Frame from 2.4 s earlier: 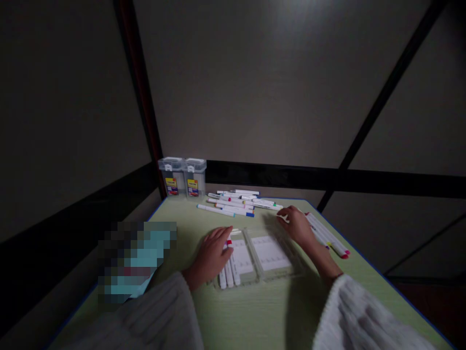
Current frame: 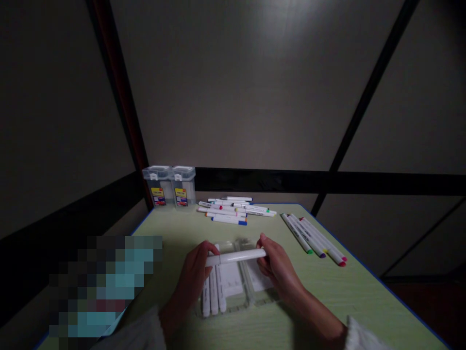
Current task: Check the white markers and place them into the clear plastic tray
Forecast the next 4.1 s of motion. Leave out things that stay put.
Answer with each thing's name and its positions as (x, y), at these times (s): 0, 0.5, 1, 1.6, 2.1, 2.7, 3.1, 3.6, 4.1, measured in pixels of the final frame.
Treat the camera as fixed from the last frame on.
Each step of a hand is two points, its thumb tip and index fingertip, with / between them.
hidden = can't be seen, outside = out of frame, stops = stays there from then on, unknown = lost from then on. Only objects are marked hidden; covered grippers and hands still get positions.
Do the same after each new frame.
left hand: (212, 245)/(216, 257) (213, 248)/(215, 257) (210, 239)/(214, 253) (208, 237)/(215, 255) (210, 245)/(215, 254) (214, 245)/(213, 245) (213, 245)/(213, 243) (214, 244)/(213, 241) (217, 248)/(222, 258)
right hand: (259, 235)/(261, 255) (253, 240)/(256, 249) (256, 236)/(252, 253) (253, 245)/(254, 251) (256, 237)/(252, 253) stops

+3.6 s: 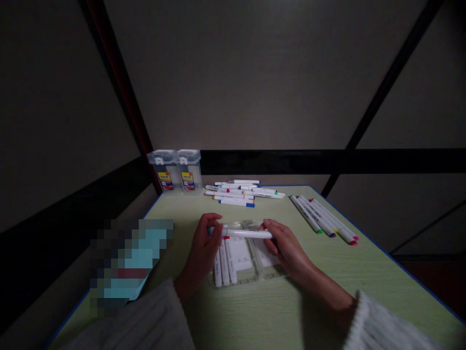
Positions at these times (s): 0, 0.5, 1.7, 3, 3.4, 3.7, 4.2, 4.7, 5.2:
left hand: (222, 223)/(221, 221) (226, 228)/(230, 237) (221, 222)/(226, 236) (228, 231)/(226, 224) (227, 228)/(229, 236) (221, 224)/(226, 237) (222, 221)/(226, 236) (220, 222)/(225, 236) (232, 233)/(231, 232)
right hand: (262, 219)/(260, 233) (263, 219)/(263, 233) (260, 223)/(261, 235) (263, 225)/(266, 232) (261, 224)/(265, 234) (262, 224)/(264, 232) (265, 220)/(267, 229) (266, 216)/(268, 233) (269, 214)/(272, 239)

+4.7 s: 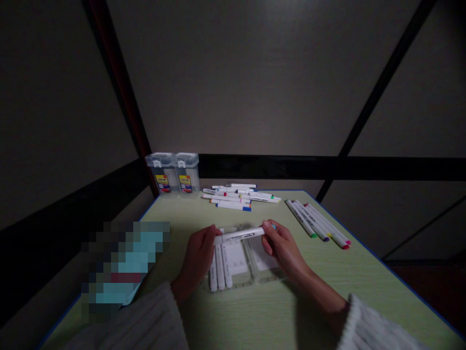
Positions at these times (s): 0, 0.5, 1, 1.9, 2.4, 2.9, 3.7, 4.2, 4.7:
left hand: (217, 226)/(222, 239) (229, 236)/(228, 235) (228, 238)/(224, 241) (223, 226)/(216, 250) (216, 220)/(211, 251) (217, 224)/(212, 251) (217, 224)/(218, 237) (222, 230)/(225, 239) (228, 238)/(228, 241)
right hand: (262, 220)/(264, 237) (265, 218)/(268, 243) (265, 218)/(268, 243) (262, 222)/(262, 238) (263, 224)/(260, 228) (263, 221)/(264, 235) (261, 221)/(266, 247) (264, 219)/(268, 242) (262, 220)/(266, 238)

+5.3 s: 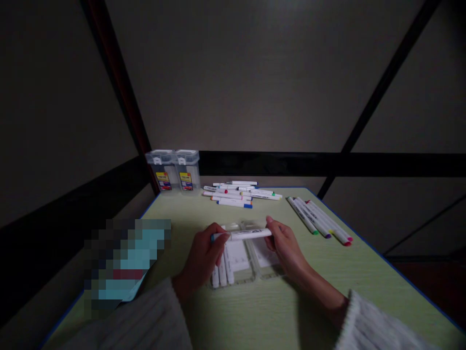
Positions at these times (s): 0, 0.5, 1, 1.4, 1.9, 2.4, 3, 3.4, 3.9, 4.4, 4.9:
white marker with light blue ends: (242, 235) (243, 235) (246, 232) (245, 231) (229, 228) (226, 229) (221, 229) (229, 239) (230, 248) stops
left hand: (229, 232)/(225, 245) (222, 224)/(218, 248) (228, 233)/(229, 240) (227, 230)/(227, 233) (214, 217)/(208, 218) (211, 216)/(198, 210) (211, 216)/(200, 210) (228, 233)/(215, 204) (225, 239)/(226, 221) (227, 242)/(229, 229) (229, 241)/(230, 226)
right hand: (265, 216)/(269, 239) (264, 218)/(267, 239) (267, 216)/(270, 233) (266, 217)/(270, 234) (248, 234)/(250, 239) (245, 241)/(242, 240) (243, 255)/(229, 251) (236, 285)/(224, 259) (232, 293)/(224, 268) (233, 303)/(223, 255) (236, 282)/(229, 252)

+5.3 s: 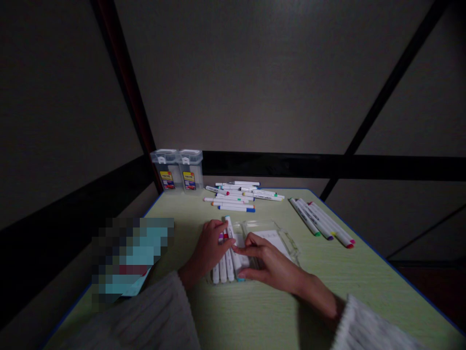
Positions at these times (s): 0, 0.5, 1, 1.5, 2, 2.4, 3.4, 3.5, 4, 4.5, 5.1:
white marker with light blue ends: (235, 249) (234, 249) (234, 248) (239, 228) (304, 207) (308, 211) (305, 213) stops
left hand: (230, 240)/(232, 224) (224, 232)/(231, 223) stops
right hand: (237, 278)/(230, 251) (236, 263)/(236, 251) (231, 256)/(240, 261) (247, 241)/(250, 247) (306, 212)/(310, 216) (314, 217)/(319, 220) (312, 217)/(318, 220) (312, 217)/(318, 219) (312, 217)/(318, 220) (311, 218)/(317, 221) (307, 212)/(309, 214)

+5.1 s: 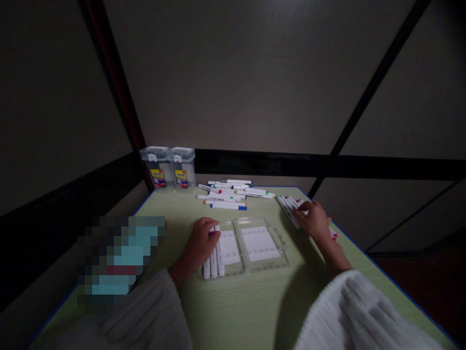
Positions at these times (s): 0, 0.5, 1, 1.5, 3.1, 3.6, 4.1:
white marker with dark blue ends: (228, 206) (228, 206) (227, 207) (227, 203) (231, 236) (233, 232) (233, 232)
left hand: (215, 232)/(221, 226) (206, 225)/(212, 220) (202, 222)/(207, 220) (201, 214)/(199, 208) (212, 234)/(216, 231) (216, 230)/(217, 231) unknown
right hand: (295, 210)/(298, 212) (246, 206)/(244, 207) (243, 211)/(242, 210) (246, 208)/(248, 210) (251, 222)/(251, 228) (247, 226)/(252, 231) (251, 221)/(256, 235)

